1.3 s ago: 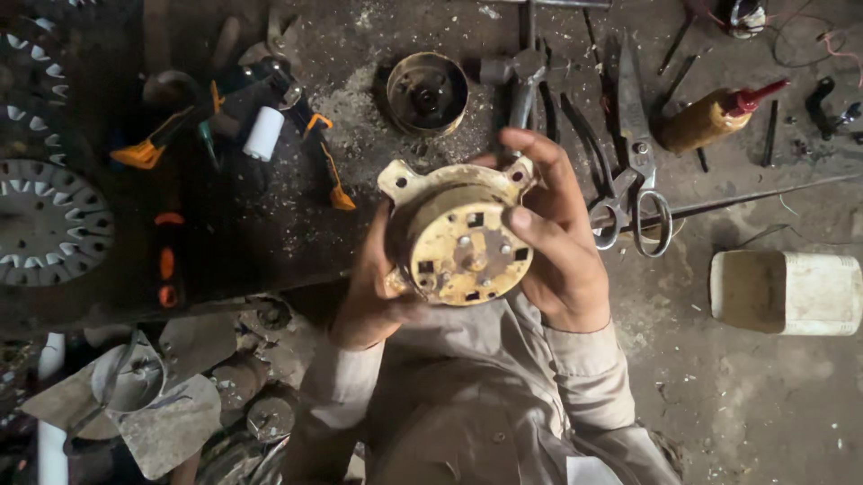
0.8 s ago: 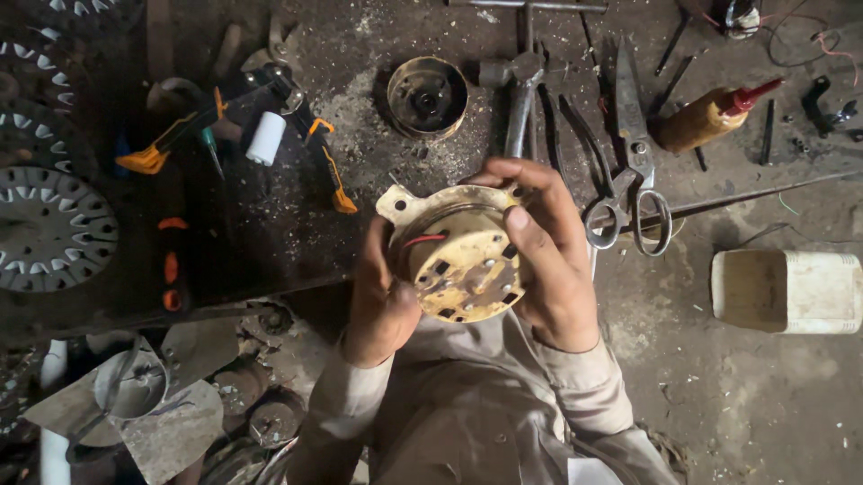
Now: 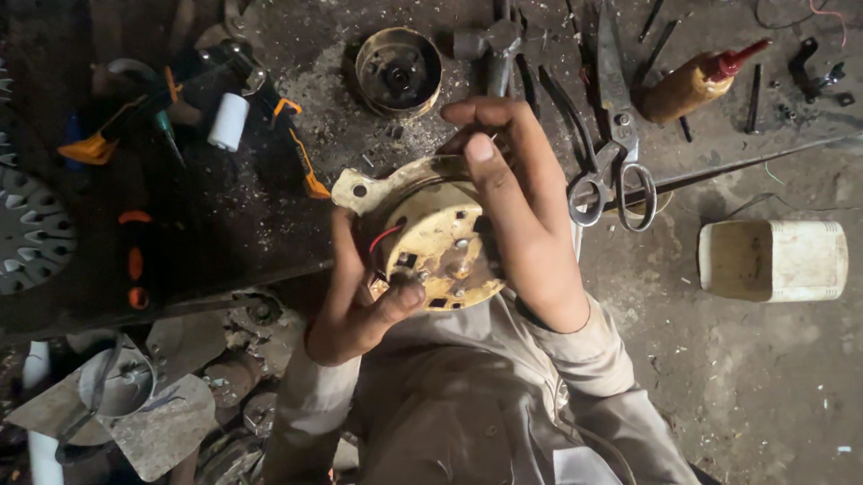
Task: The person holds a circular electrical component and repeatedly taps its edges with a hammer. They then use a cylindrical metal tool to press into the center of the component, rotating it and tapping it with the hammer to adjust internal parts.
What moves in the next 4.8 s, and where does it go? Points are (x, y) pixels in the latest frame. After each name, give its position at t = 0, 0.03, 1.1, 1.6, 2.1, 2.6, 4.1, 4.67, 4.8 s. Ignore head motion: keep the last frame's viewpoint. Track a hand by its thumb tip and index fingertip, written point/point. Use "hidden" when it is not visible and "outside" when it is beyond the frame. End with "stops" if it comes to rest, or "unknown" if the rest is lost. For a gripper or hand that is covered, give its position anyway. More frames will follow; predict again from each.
cream round motor housing: (438, 238) (438, 238) (432, 224) (445, 230) (440, 235) (436, 232) (381, 172) (399, 168) (404, 184)
metal hammer: (499, 75) (499, 75) (499, 75) (499, 75) (499, 75) (499, 75) (500, 84) (525, 60) (479, 93)
left hand: (414, 288)/(365, 183) (414, 288)/(366, 182) (442, 267)/(390, 180) (462, 266)/(404, 188) (454, 269)/(412, 203) (454, 260)/(411, 196) (375, 209)/(296, 141) (410, 204)/(352, 152) (412, 210)/(362, 158)
right hand: (478, 149)/(457, 120) (477, 148)/(458, 119) (474, 133)/(476, 138) (481, 138)/(493, 145) (495, 171)/(488, 158) (492, 167)/(482, 155) (505, 118)/(511, 101) (577, 176)/(583, 80) (538, 180)/(533, 85)

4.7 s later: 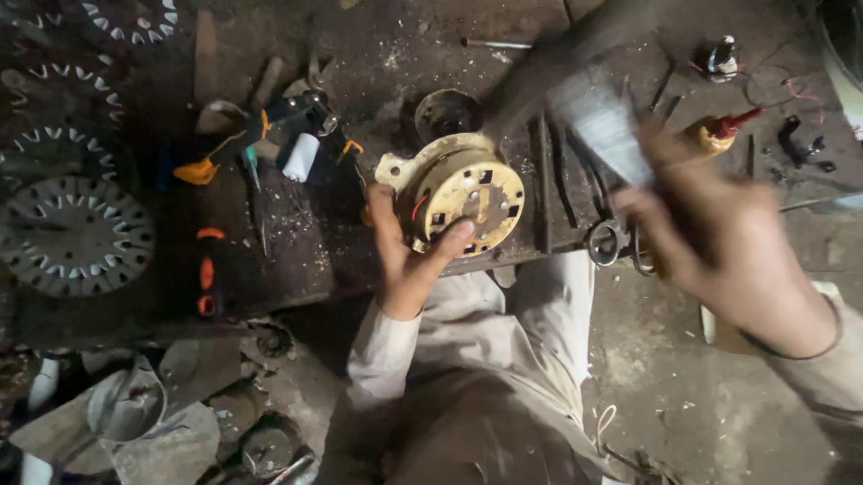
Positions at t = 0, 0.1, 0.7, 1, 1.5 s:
cream round motor housing: (462, 198) (465, 212) (448, 175) (455, 173) (469, 191)
metal hammer: (593, 115) (556, 137) (619, 251) (548, 290) (645, 284)
left hand: (470, 229)/(422, 183) (472, 234)/(430, 189) (435, 202)/(393, 157) (445, 205)/(396, 158) (460, 224)/(388, 171)
right hand: (626, 207)/(630, 133) (593, 209)/(589, 135) (596, 274)/(637, 236) (536, 309)/(559, 279) (587, 298)/(602, 281)

